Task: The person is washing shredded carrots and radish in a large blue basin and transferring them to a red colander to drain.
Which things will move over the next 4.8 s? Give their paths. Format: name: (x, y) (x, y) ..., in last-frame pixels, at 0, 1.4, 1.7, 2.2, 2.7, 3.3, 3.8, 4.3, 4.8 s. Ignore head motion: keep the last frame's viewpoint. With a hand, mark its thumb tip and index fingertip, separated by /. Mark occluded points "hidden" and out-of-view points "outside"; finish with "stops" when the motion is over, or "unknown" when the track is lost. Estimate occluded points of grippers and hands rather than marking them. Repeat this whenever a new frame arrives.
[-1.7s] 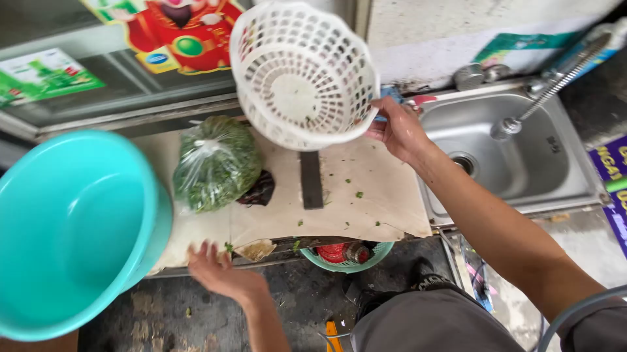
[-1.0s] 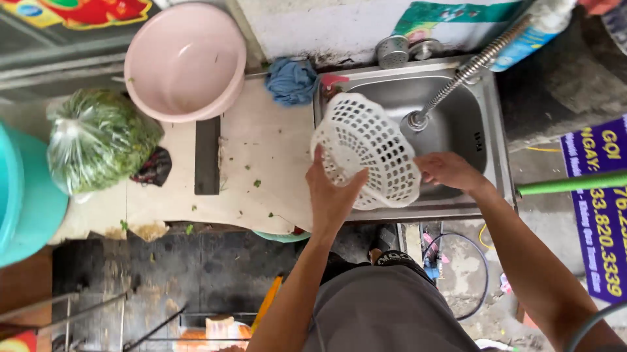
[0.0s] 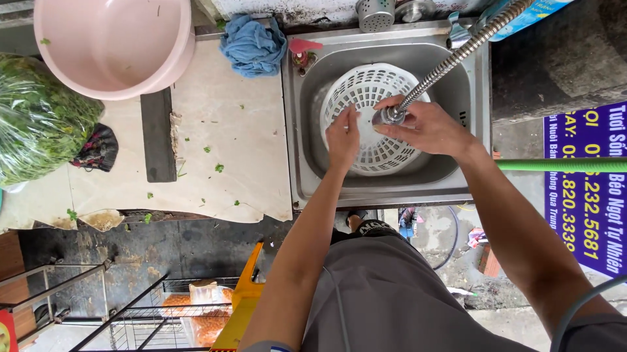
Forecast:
white plastic colander: (375, 119) (383, 117) (360, 113) (375, 109) (396, 108) (424, 142) (443, 188) (509, 152) (490, 176)
flexible metal faucet hose with spray head: (436, 73) (440, 55) (454, 54) (439, 65) (451, 70) (430, 61) (445, 54) (413, 49) (398, 76)
left hand: (354, 113)/(353, 105) (340, 115)/(335, 110) (331, 105)/(321, 114) (337, 113)/(329, 125) (343, 129)/(337, 142) (376, 137)/(353, 132) (405, 93)/(392, 86) (395, 83)/(390, 75) (389, 90)/(383, 87)
right hand: (382, 132)/(379, 111) (383, 107)/(387, 83) (408, 110)/(410, 86) (383, 142)/(378, 119) (402, 149)/(400, 127) (410, 151)/(398, 143) (450, 181)/(433, 165) (559, 210)/(541, 165) (513, 238)/(505, 209)

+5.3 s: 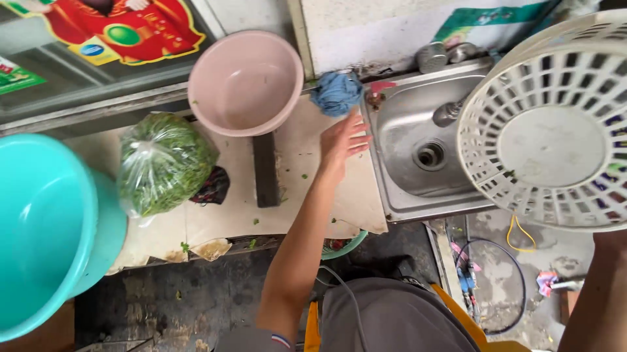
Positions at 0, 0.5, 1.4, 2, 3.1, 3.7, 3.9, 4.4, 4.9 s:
white plastic colander: (551, 132) (338, 172) (335, 166) (335, 166) (335, 166) (335, 166) (335, 166) (335, 166) (324, 168)
pink plastic basin: (246, 83) (238, 83) (348, 94) (455, 138) (487, 99) (489, 85) (485, 90) (457, 103) (430, 99)
flexible metal faucet hose with spray head: (451, 111) (451, 111) (531, 72) (550, 78) (502, 79) (491, 112) stops
chrome faucet lever: (501, 62) (501, 62) (501, 62) (501, 62) (501, 62) (501, 57) (524, 62) hidden hidden
left hand: (353, 113)/(360, 120) (214, 116)/(208, 121) (302, 156)/(295, 157) (430, 160)/(427, 167) (490, 139)/(497, 132) (491, 142)/(497, 140) (482, 152)/(490, 149) (466, 171)/(455, 180) (260, 199)/(254, 191)
right hand: outside/(611, 111) (353, 233)/(349, 220) (470, 120)/(464, 115) (491, 141)/(478, 134) (506, 138)/(491, 132) (495, 67)/(496, 59) (515, 91)/(511, 67) (460, 129)/(435, 128) (415, 133)/(414, 119)

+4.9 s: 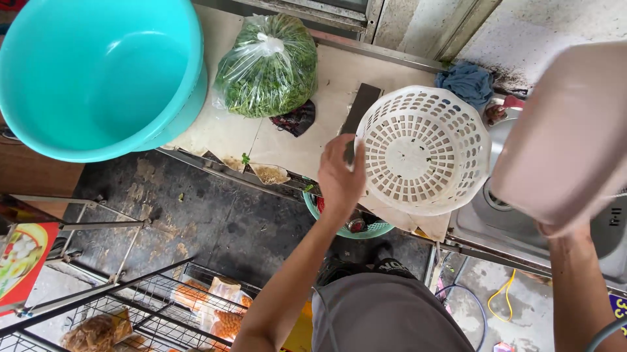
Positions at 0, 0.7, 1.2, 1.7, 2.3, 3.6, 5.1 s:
white plastic colander: (422, 150) (248, 113) (141, 90) (160, 100) stops
pink plastic basin: (566, 137) (347, 62) (88, 55) (116, 59) stops
dark rectangular sharpening stone: (361, 110) (361, 110) (361, 110) (359, 113) (354, 61) stops
flexible metal faucet hose with spray head: (595, 181) (595, 181) (595, 181) (595, 181) (595, 181) (595, 181) (563, 186)
left hand: (364, 147)/(355, 138) (282, 138)/(260, 125) (74, 96)/(74, 97) (100, 106)/(84, 99) (180, 118)/(181, 114) (345, 113)/(346, 106) (589, 192)/(575, 170)
right hand: (543, 161)/(541, 148) (501, 113)/(490, 94) (355, 138)/(381, 117) (345, 116)/(382, 83) (312, 110)/(314, 104) (352, 127)/(367, 101) (516, 157)/(507, 166)

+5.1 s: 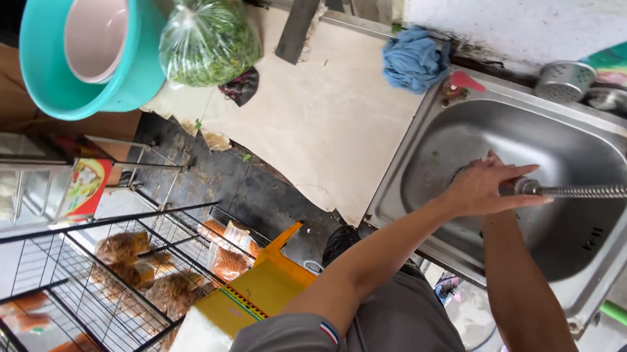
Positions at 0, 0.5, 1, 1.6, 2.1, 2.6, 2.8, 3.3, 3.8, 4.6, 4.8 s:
white plastic colander: (136, 68) (136, 68) (136, 68) (136, 68) (136, 68) (136, 68) (136, 68) (136, 68) (26, 38) outside outside
pink plastic basin: (97, 37) (97, 37) (97, 37) (97, 37) (97, 37) (97, 37) (97, 37) (97, 37) (118, 32) outside outside
large turquoise basin: (90, 54) (90, 54) (90, 54) (90, 54) (90, 54) (90, 54) (90, 54) (90, 54) (94, 33) outside outside
flexible metal faucet hose with spray head: (578, 192) (592, 188) (592, 188) (592, 188) (592, 188) (592, 188) hidden hidden hidden hidden hidden
left hand: (529, 206)/(530, 176) (524, 167)/(515, 158) (457, 186)/(455, 189) (462, 197)/(460, 195) (443, 214)/(443, 203) (389, 203)/(404, 188) (252, 133)/(263, 117) (33, 152)/(31, 151) (61, 102)/(68, 105) outside outside
right hand: (497, 150)/(482, 159) (495, 176)/(492, 172) (454, 171)/(464, 158) (622, 140)/outside (526, 222)/(538, 231) (460, 204)/(466, 189) (385, 152)/(387, 138) outside (144, 9)/outside outside outside

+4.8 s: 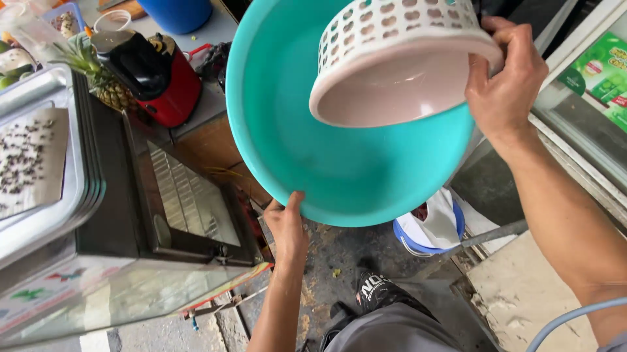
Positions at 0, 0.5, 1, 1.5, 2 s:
white plastic colander: (392, 24) outside outside (353, 20) (358, 58)
pink plastic basin: (404, 78) (382, 31) outside outside (374, 33)
large turquoise basin: (348, 112) (367, 102) (349, 82) (319, 76) (314, 93)
left hand: (299, 192)/(301, 191) (332, 126)/(333, 128) (334, 92)/(331, 101) (322, 94)/(322, 104) (321, 130)/(324, 137)
right hand: (485, 57)/(491, 41) (415, 46)/(421, 40) (399, 9)/(399, 8) (391, 26)/(390, 29) (390, 52)/(392, 53)

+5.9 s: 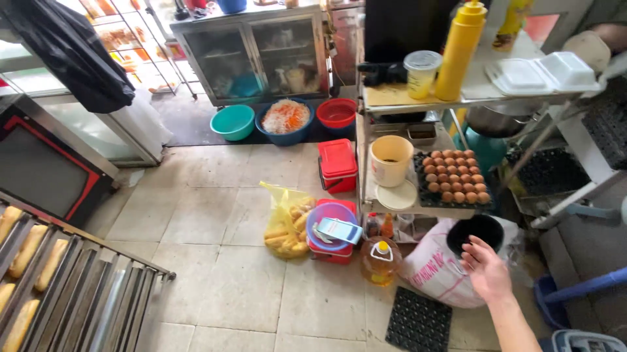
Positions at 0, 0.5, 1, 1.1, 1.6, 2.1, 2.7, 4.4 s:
right hand: (479, 247)/(473, 239) (260, 165)/(260, 162) (217, 122)/(217, 123) (205, 114)/(205, 116) (198, 56)/(202, 59) (251, 44)/(252, 47) (274, 35)/(274, 37) (315, 119)/(322, 117)

